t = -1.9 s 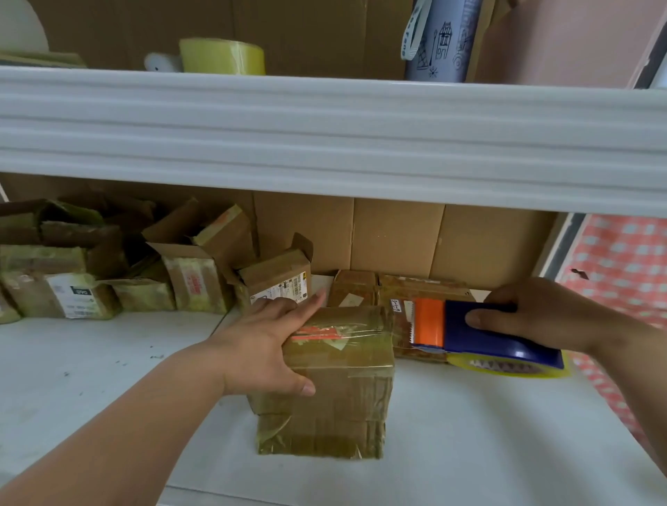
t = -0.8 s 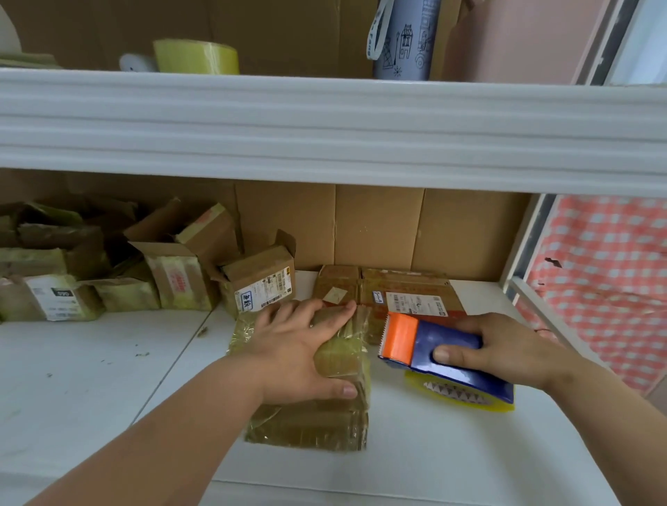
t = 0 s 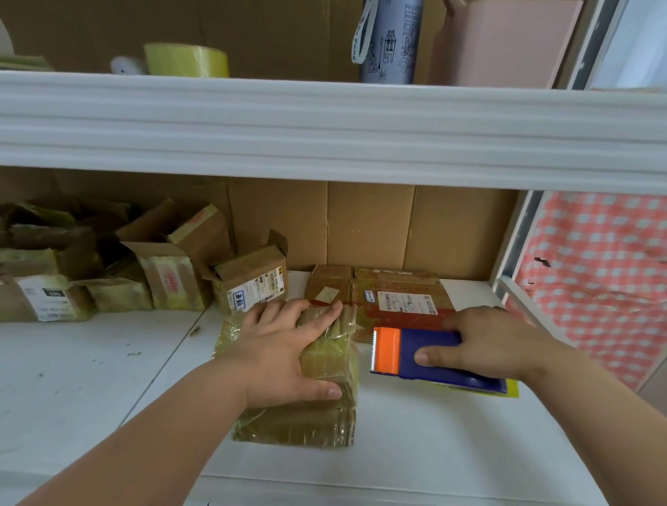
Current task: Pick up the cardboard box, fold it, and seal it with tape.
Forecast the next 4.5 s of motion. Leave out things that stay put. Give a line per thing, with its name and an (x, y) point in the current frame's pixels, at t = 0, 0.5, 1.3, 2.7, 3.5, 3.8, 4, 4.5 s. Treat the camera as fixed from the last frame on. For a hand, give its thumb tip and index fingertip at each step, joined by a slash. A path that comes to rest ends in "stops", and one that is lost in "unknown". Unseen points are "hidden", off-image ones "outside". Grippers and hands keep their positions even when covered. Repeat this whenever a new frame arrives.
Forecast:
small taped cardboard box: (298, 376) (292, 382) (292, 382) (283, 372) (260, 393) (270, 379) (271, 379) (262, 385)
orange and blue tape dispenser: (443, 360) (428, 371) (410, 359) (428, 383) stops
left hand: (345, 388)/(342, 298) (348, 404)/(349, 313) (344, 391)/(336, 302) (251, 346)/(254, 319) (268, 329)/(265, 306) (295, 342)/(281, 308) (292, 342)/(282, 307) (287, 384)/(286, 329)
right hand: (410, 348)/(422, 339) (378, 350)/(405, 345) (396, 362)/(428, 364) (330, 335)/(338, 330) (322, 366)/(308, 361) (310, 366)/(306, 327) (313, 362)/(306, 338) (288, 391)/(303, 338)

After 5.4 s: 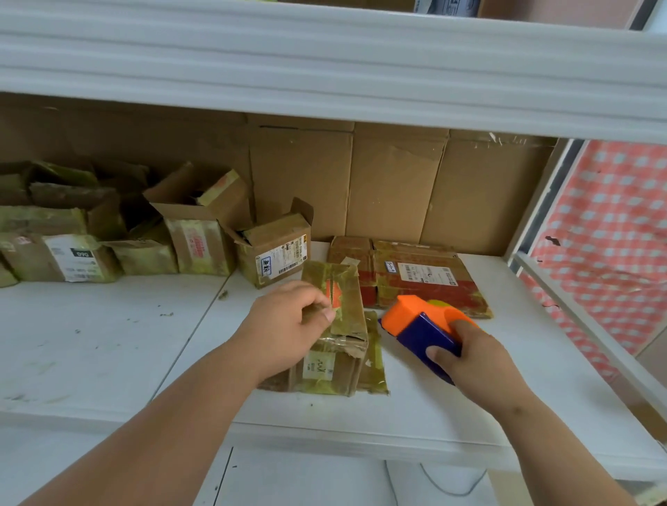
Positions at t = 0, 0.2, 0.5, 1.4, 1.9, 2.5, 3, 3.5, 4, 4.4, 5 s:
small taped cardboard box: (331, 332) (331, 336) (335, 338) (335, 338) (335, 338) (335, 338) (335, 338) (335, 338) (335, 338) (335, 338) (345, 321)
orange and blue tape dispenser: (427, 332) (426, 317) (421, 319) (439, 336) (464, 343) (456, 333) (461, 343) (452, 347) (435, 357) stops
left hand: (333, 310)/(332, 309) (343, 287)/(348, 281) (367, 276)/(373, 261) (368, 281)/(380, 290) (295, 238)/(304, 246) (260, 285)/(266, 292) (261, 309)/(261, 312) (265, 332)/(268, 339) (280, 353)/(282, 361) (275, 330)/(281, 319) (366, 376)/(366, 306)
right hand: (429, 347)/(444, 334) (426, 336)/(436, 318) (429, 341)/(435, 313) (439, 332)/(443, 331) (446, 330)/(462, 337) (441, 324)/(446, 329) (430, 320)/(442, 335) (420, 329)/(434, 340) (399, 340)/(418, 350) stops

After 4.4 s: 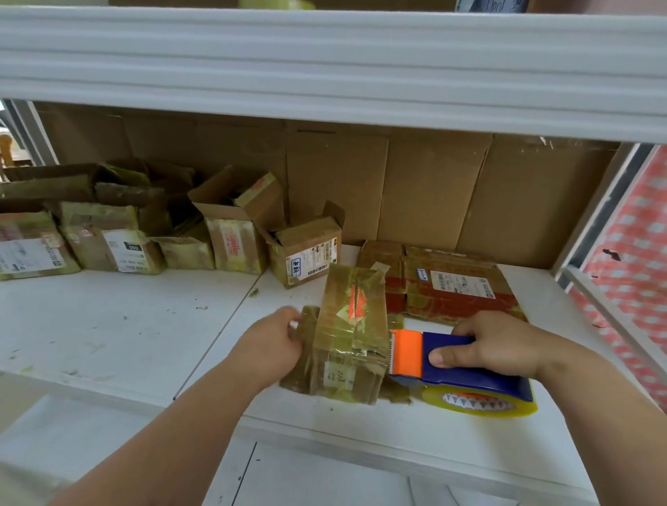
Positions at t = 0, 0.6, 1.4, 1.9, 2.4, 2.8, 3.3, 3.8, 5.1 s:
small taped cardboard box: (350, 334) (365, 328) (379, 340) (374, 343) (369, 341) (366, 342) (364, 338) (348, 342) (340, 332)
orange and blue tape dispenser: (462, 370) (464, 370) (512, 375) (477, 380) (477, 397) (459, 348) (474, 362) stops
left hand: (299, 330)/(306, 321) (388, 386)/(391, 314) (378, 354)/(389, 315) (377, 356)/(387, 318) (377, 357)/(387, 318) (377, 356)/(381, 310) (372, 359)/(354, 294) (308, 308)/(339, 308) (324, 356)/(333, 331)
right hand: (426, 350)/(447, 363) (422, 352)/(451, 362) (474, 363)/(505, 370) (420, 354)/(460, 362) (419, 364)/(451, 364) (439, 354)/(469, 348) (360, 362)/(387, 324) (387, 349)/(377, 327) (373, 361)/(385, 333)

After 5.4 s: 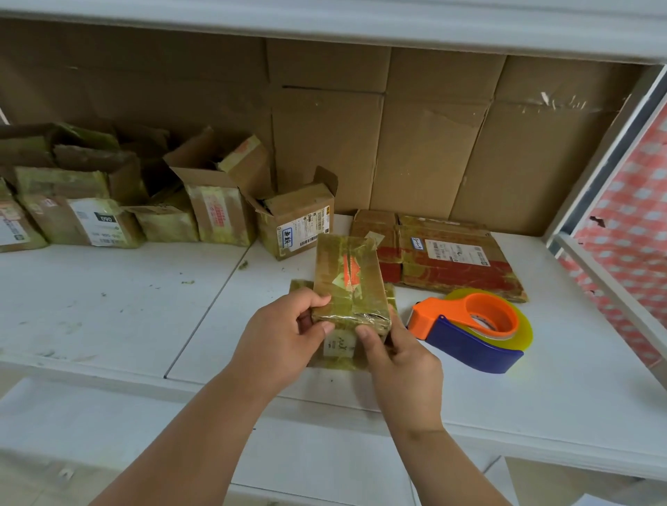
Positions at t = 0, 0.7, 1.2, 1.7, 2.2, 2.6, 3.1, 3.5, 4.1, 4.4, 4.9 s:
small taped cardboard box: (347, 300) (350, 301) (351, 299) (322, 317) (304, 321) (321, 318) (341, 303) (336, 299) (348, 299) (354, 296) (353, 316)
orange and blue tape dispenser: (472, 330) (472, 330) (472, 330) (472, 330) (472, 330) (472, 330) (472, 330) (472, 330) (466, 322) (457, 322) (449, 320)
left hand: (331, 322)/(334, 300) (320, 329)/(332, 292) (338, 309)/(325, 288) (297, 335)/(284, 269) (257, 300)/(287, 253) (279, 294)/(304, 262) (333, 283)/(324, 256) (330, 296)/(316, 256) (334, 285)/(333, 261) (349, 280)/(350, 256) (410, 270)/(417, 258)
right hand: (362, 326)/(379, 299) (381, 330)/(377, 308) (373, 332)/(372, 307) (376, 332)/(370, 300) (380, 316)/(365, 306) (374, 320)/(376, 296) (363, 322)/(362, 295) (362, 309)/(355, 291) (456, 339)/(469, 324) (453, 334)/(468, 313) (448, 349)/(460, 312)

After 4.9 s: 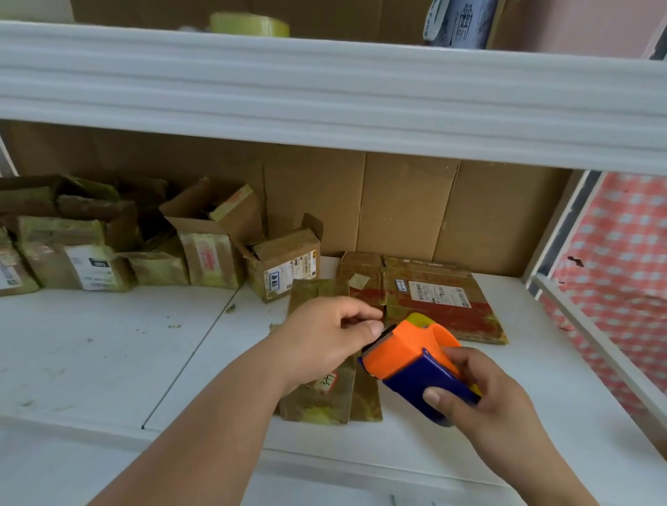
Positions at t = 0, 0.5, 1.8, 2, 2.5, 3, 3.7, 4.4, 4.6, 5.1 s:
small taped cardboard box: (325, 373) (325, 373) (325, 373) (325, 373) (325, 373) (325, 373) (325, 373) (331, 356) stops
orange and blue tape dispenser: (419, 367) (419, 393) (457, 391) (460, 386) (452, 368) (442, 373) (427, 378) (442, 380) (454, 378) (462, 372)
left hand: (379, 318)/(388, 307) (384, 323)/(378, 338) (267, 274)/(271, 286) (257, 309)/(260, 317) (253, 332)/(252, 340) (262, 359)/(259, 368) (275, 375)/(276, 395) (343, 343)/(349, 314) stops
right hand: (422, 396)/(432, 359) (428, 406)/(425, 383) (445, 399)/(448, 382) (455, 349)/(454, 372) (420, 324)/(442, 358) (405, 337)/(429, 363) (392, 346)/(417, 366) (415, 356)/(437, 376) (430, 354)/(448, 374) (424, 349)/(457, 366)

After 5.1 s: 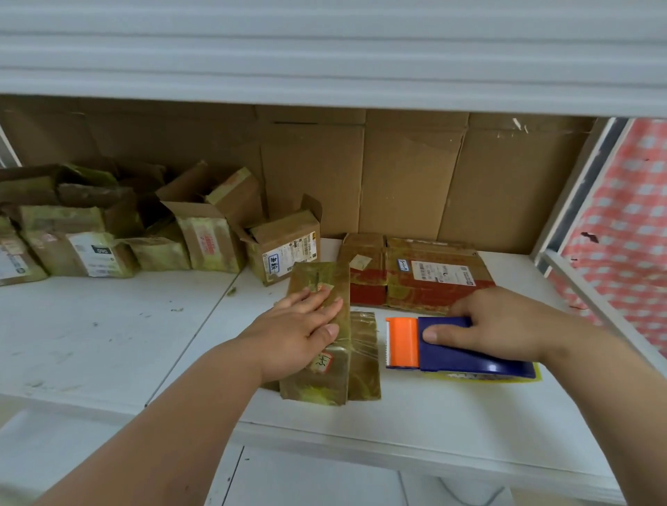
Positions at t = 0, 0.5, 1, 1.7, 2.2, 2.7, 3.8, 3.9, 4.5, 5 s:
small taped cardboard box: (319, 333) (320, 334) (317, 332) (316, 333) (312, 332) (310, 328) (312, 331) (314, 330) (317, 321) (289, 306)
orange and blue tape dispenser: (459, 348) (427, 353) (428, 359) (431, 347) stops
left hand: (336, 322)/(345, 295) (335, 323)/(343, 294) (332, 323)/(340, 294) (310, 330)/(298, 281) (300, 328)/(289, 285) (293, 340)/(286, 296) (285, 361)/(284, 344) (285, 358)/(279, 351) (279, 349)/(274, 352) (258, 346)/(258, 297)
right hand: (418, 325)/(454, 342) (375, 325)/(421, 337) (377, 324)/(408, 332) (358, 327)/(367, 293) (337, 344)/(350, 308) (339, 345)/(353, 309) (339, 359)/(346, 320) (339, 358)/(346, 321) (342, 349)/(341, 322) (324, 332)/(307, 321)

